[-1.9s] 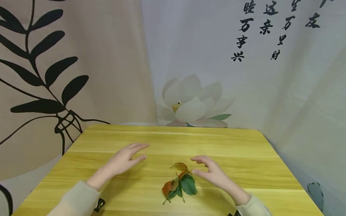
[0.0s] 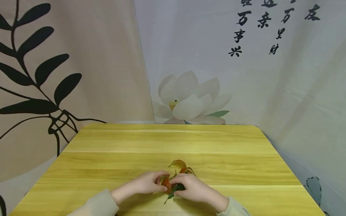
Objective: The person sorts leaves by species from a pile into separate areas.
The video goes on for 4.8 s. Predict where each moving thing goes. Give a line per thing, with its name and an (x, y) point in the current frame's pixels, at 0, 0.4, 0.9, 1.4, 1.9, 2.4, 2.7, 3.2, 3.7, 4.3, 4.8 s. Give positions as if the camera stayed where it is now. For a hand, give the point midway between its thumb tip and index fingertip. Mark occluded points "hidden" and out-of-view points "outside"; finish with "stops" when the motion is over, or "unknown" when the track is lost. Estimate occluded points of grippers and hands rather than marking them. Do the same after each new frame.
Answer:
red-orange leaf: (167, 184) (166, 187) (167, 185) (168, 180) (164, 177) (160, 174) (160, 175) (161, 176) (161, 177) (156, 172) (144, 168)
red-orange leaf: hidden hidden hidden hidden (173, 184) (171, 183) (172, 181) (174, 179) (174, 180) (177, 175) (179, 176)
narrow green leaf: (171, 196) (171, 196) (171, 196) (168, 193) (169, 192) (170, 191) (171, 185) (173, 183) (172, 190) stops
left hand: (166, 181) (161, 186) (162, 183) (165, 182) (161, 176) (157, 174) (158, 174) (158, 175) (158, 176) (152, 170) (141, 166)
right hand: (168, 189) (167, 189) (168, 191) (169, 189) (171, 186) (170, 185) (171, 183) (173, 180) (173, 181) (175, 172) (176, 171)

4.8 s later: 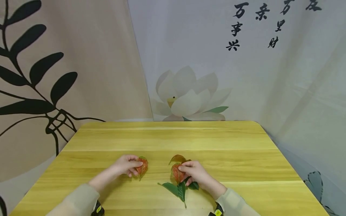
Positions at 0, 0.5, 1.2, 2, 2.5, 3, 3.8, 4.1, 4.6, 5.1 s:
red-orange leaf: (142, 166) (135, 163) (126, 158) (113, 151) (108, 145) (108, 144) (110, 143) stops
red-orange leaf: (177, 173) (178, 173) (179, 172) (179, 172) (178, 172) (178, 172) (178, 172) (178, 172) (177, 170) (174, 157)
left hand: (140, 164) (133, 161) (123, 156) (110, 149) (103, 144) (105, 142) (107, 143) stops
right hand: (174, 169) (174, 168) (175, 168) (175, 168) (175, 168) (175, 168) (174, 168) (174, 168) (175, 166) (172, 153)

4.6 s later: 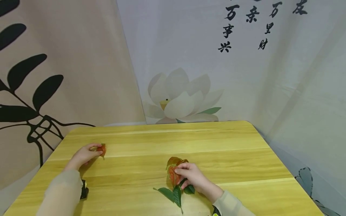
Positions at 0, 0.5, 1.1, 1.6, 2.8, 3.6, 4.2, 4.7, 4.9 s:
red-orange leaf: (174, 175) (170, 160) (155, 143) (137, 141) (121, 149) (119, 150) (117, 150) stops
right hand: (171, 170) (167, 157) (151, 140) (134, 139) (118, 143) (114, 143) stops

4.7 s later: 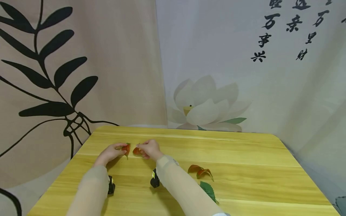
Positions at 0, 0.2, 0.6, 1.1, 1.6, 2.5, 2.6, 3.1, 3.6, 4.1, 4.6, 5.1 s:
red-orange leaf: (194, 169) (194, 169) (194, 169) (194, 169) (194, 169) (194, 169) (194, 169) (198, 171) (201, 173) (203, 174) (202, 169) (201, 167)
left hand: (124, 148) (123, 147) (123, 145) (118, 144) (138, 144) (187, 159) (189, 160) (195, 164) (199, 167) (198, 170) (197, 168) (196, 167)
right hand: (135, 147) (136, 147) (140, 144) (152, 136) (185, 146) (207, 167) (206, 169) (205, 170) (203, 171) (204, 171) stops

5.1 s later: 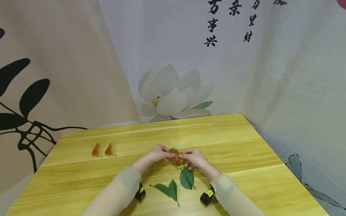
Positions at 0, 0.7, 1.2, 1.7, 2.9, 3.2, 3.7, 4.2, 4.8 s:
red-orange leaf: (173, 155) (166, 157) (158, 156) (150, 149) (124, 145) stops
left hand: (168, 155) (163, 153) (154, 153) (146, 146) (122, 141) (122, 143) (121, 140) (122, 144) (123, 145)

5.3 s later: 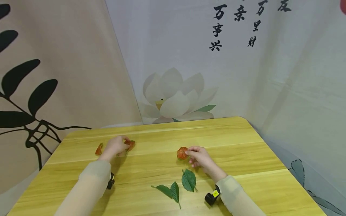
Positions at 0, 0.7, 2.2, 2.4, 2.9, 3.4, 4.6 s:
red-orange leaf: (182, 154) (174, 148) (144, 146) stops
left hand: (127, 143) (129, 141) (127, 145) (127, 146) (126, 150) (129, 145) (128, 143)
right hand: (182, 152) (173, 145) (142, 142) stops

